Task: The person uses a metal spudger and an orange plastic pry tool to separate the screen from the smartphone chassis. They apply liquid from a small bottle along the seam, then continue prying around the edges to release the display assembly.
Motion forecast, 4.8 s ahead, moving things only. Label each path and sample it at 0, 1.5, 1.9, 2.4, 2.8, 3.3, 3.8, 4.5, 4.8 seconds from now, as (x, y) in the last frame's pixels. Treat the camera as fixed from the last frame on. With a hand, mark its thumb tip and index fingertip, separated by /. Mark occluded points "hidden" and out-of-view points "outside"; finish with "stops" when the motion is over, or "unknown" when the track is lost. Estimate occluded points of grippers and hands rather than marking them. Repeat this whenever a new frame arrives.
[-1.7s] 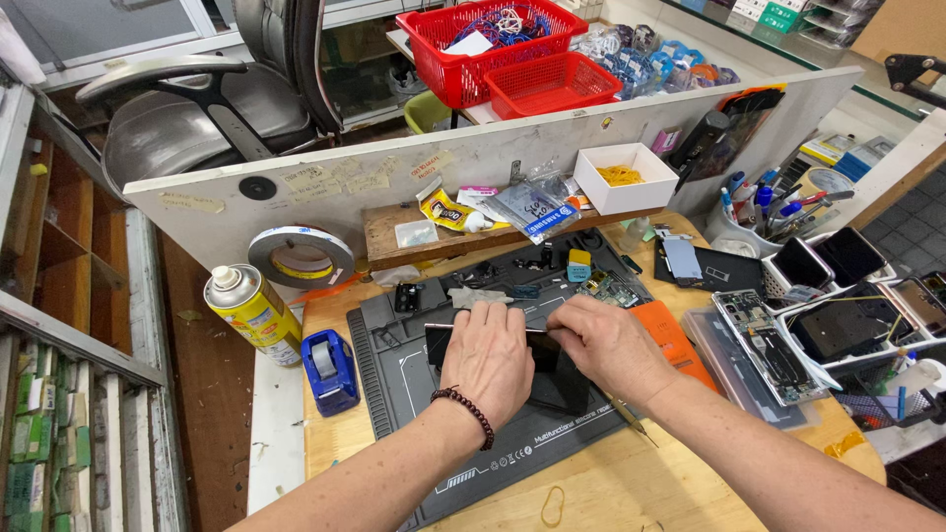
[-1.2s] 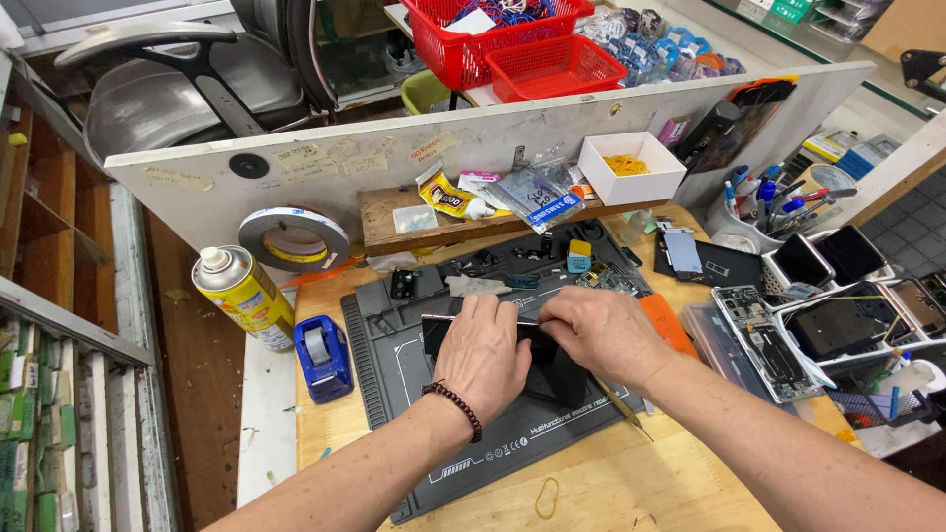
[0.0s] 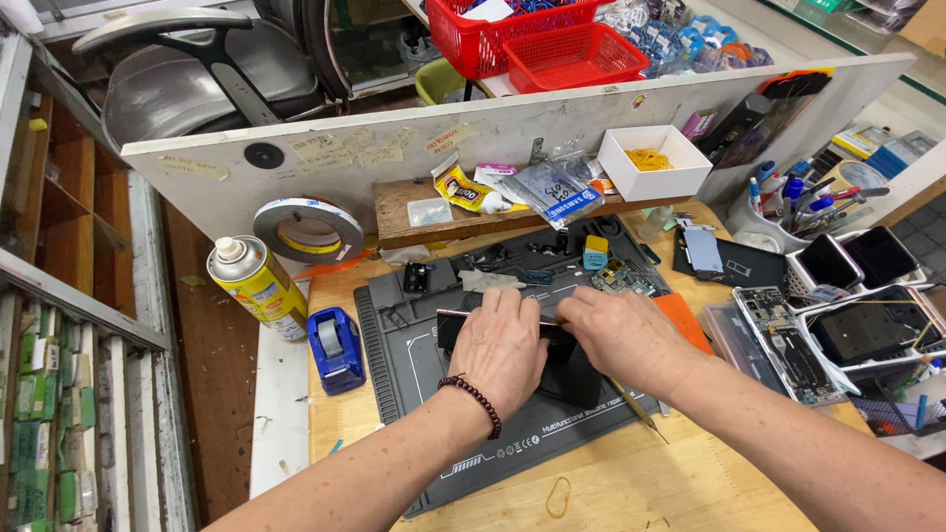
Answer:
left hand: (542, 347)/(529, 324) (551, 337)/(527, 317) (550, 332)/(525, 316) (548, 330)/(524, 314) (546, 344)/(523, 313) (546, 345)/(523, 312) (543, 347)/(523, 312) (533, 333)/(519, 300) (529, 331)/(512, 299)
right hand: (571, 330)/(572, 322) (580, 334)/(586, 333) (578, 335)/(584, 336) (577, 333)/(582, 335) (575, 333)/(582, 336) (574, 335)/(581, 338) (571, 340)/(579, 342) (572, 325)/(574, 328) (566, 316)/(572, 321)

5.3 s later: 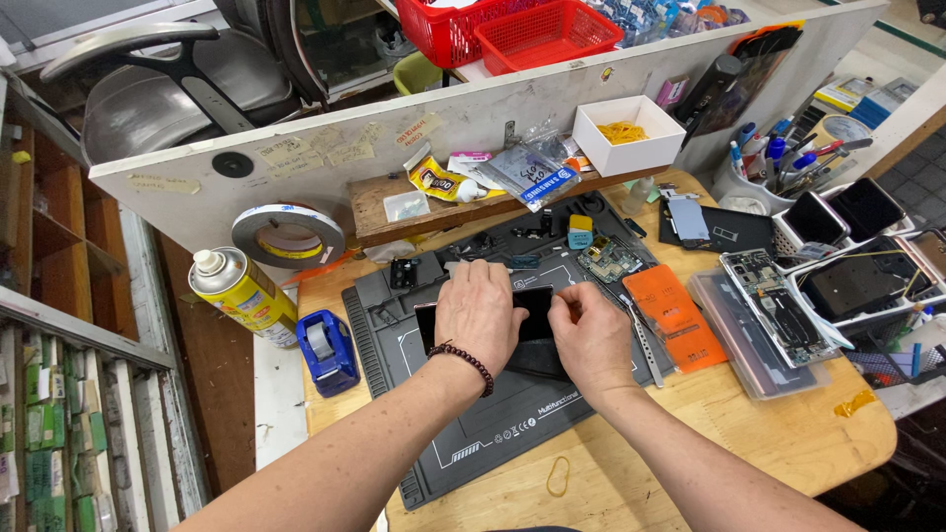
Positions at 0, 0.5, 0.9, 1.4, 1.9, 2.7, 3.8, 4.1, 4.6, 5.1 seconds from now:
black smartphone: (486, 318) (487, 317) (487, 318) (508, 357) (490, 327) (494, 317) (497, 317) stops
left hand: (521, 315)/(501, 284) (523, 315)/(501, 285) (523, 316)/(502, 284) (523, 357)/(492, 342) (507, 360)/(489, 305) (507, 330)/(518, 294) (511, 325)/(513, 291) stops
right hand: (556, 298)/(563, 302) (557, 297)/(564, 303) (558, 300)/(569, 304) (591, 298)/(598, 282) (592, 292)/(595, 290) (605, 328)/(613, 318) (582, 270)/(578, 257) (559, 300)/(555, 289) stops

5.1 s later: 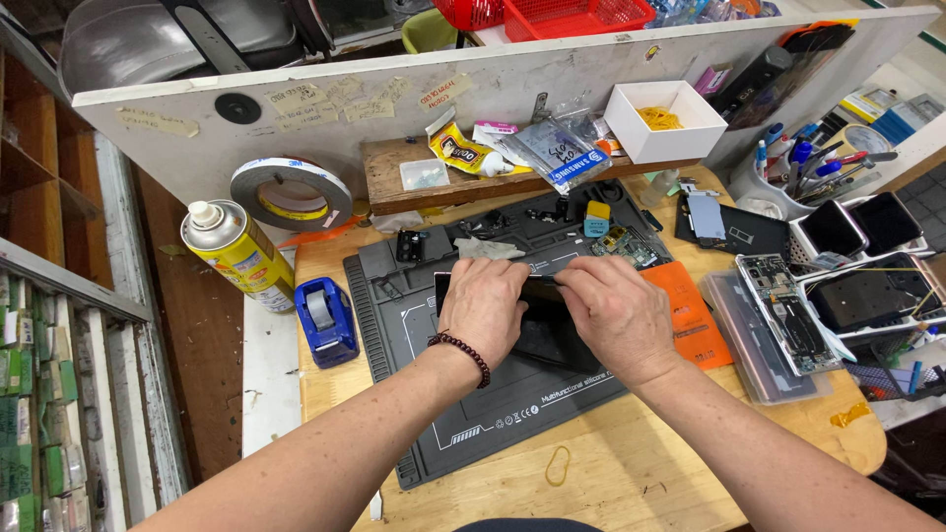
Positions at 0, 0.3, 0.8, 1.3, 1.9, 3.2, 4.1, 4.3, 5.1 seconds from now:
thin metal razor blade: hidden hidden hidden (541, 270) (539, 272) hidden (543, 269) (562, 257) (539, 278)
left hand: (521, 305)/(526, 277) (520, 306)/(525, 276) (520, 305)/(524, 279) (519, 308)/(519, 287) (519, 310)/(519, 286) (506, 310)/(510, 292) (525, 309)/(509, 276) (524, 306)/(509, 271) (514, 308)/(510, 286)
right hand: (565, 291)/(562, 277) (566, 290)/(562, 277) (564, 285)/(564, 275) (551, 275)/(557, 269) (550, 281)/(562, 276) (565, 286)/(564, 277) (552, 277)/(565, 271) (565, 268)/(574, 260) (548, 293)/(554, 287)

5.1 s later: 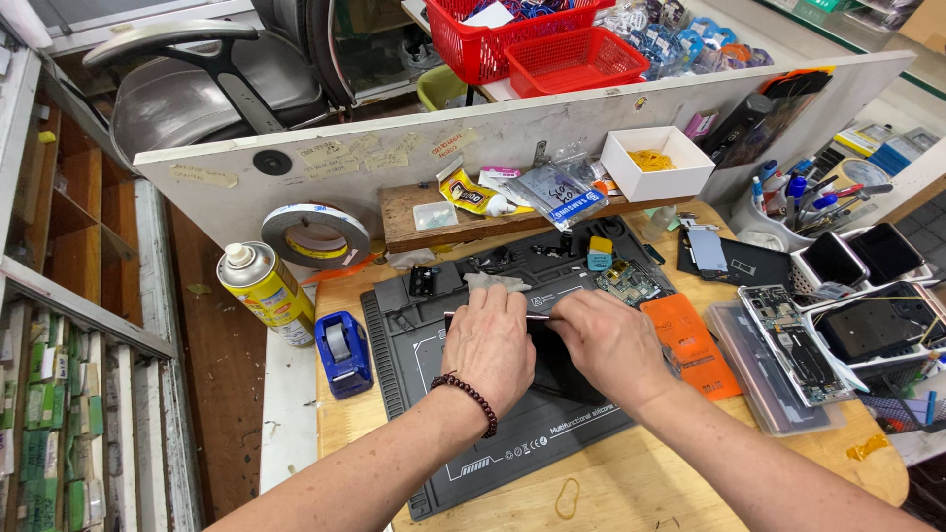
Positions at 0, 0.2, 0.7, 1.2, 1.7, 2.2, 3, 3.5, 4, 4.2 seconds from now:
thin metal razor blade: (546, 310) (541, 315) (549, 292) (558, 298) (567, 304) (576, 310) (581, 307) (574, 306) (573, 297) (575, 293)
small clear dropper bottle: (659, 222) (659, 222) (659, 222) (659, 222) (659, 222) (659, 222) (659, 222) (662, 224) (673, 292) (629, 323)
left hand: (521, 339)/(517, 318) (521, 341)/(518, 320) (522, 334)/(518, 309) (523, 334)/(517, 305) (522, 337)/(517, 310) (517, 336)/(514, 309) (527, 342)/(516, 304) (513, 344)/(511, 298) stops
right hand: (554, 325)/(560, 319) (552, 323)/(564, 315) (558, 297)/(568, 292) (591, 324)/(589, 313) (583, 320)/(585, 311) (582, 316)/(583, 305) (641, 284)/(650, 270) (639, 226)/(656, 219) (649, 312)/(672, 272) (611, 335)/(618, 303)

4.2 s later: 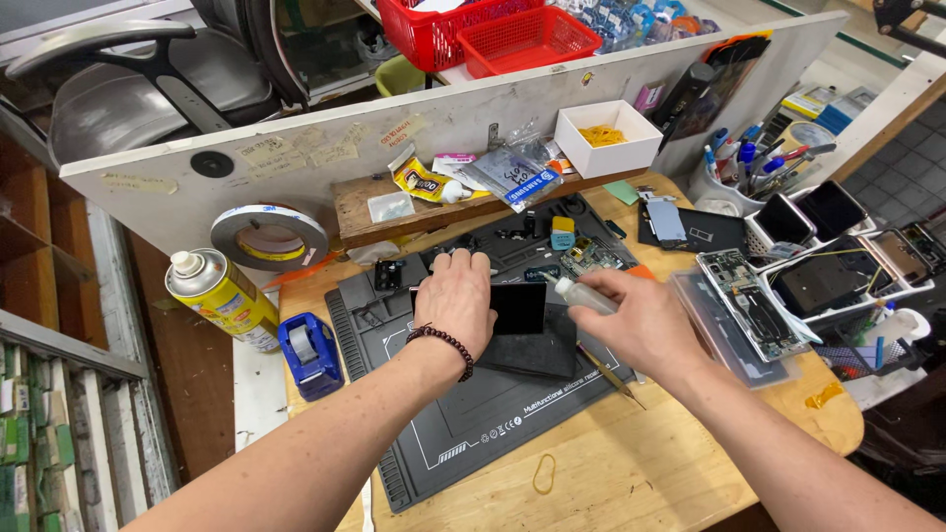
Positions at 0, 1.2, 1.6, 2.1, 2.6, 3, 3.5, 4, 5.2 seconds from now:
small clear dropper bottle: (585, 297) (578, 298) (563, 300) (551, 293) (549, 292) (549, 291) (558, 289) (574, 287) (619, 269)
right hand: (578, 312)/(584, 280) (576, 314)/(582, 296) (561, 314)/(563, 296) (548, 308)/(548, 279) (546, 308)/(546, 280) (546, 307)/(547, 281) (552, 305)/(553, 281) (569, 306)/(568, 281) (619, 280)/(614, 263)

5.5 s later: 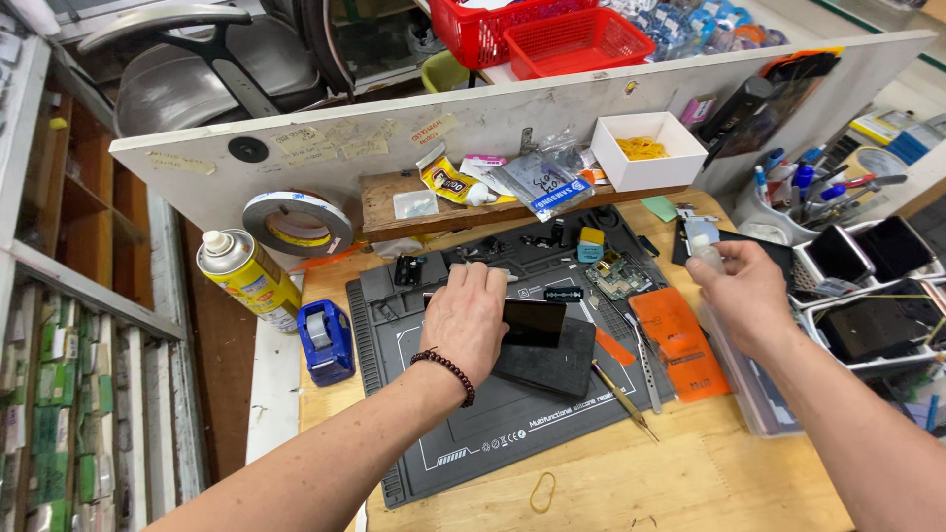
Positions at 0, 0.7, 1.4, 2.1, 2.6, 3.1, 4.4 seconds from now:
small clear dropper bottle: (707, 256) (664, 216) (646, 248) stops
orange plastic pry sheet: (680, 343) (680, 343) (665, 338) (577, 306) (541, 307) (544, 304) (569, 300)
right hand: (691, 265)/(705, 253) (645, 226)/(674, 203) (639, 351)/(667, 316) (580, 253)/(571, 239) (546, 264)/(537, 258) (549, 265)/(542, 259) (533, 301)/(527, 297)

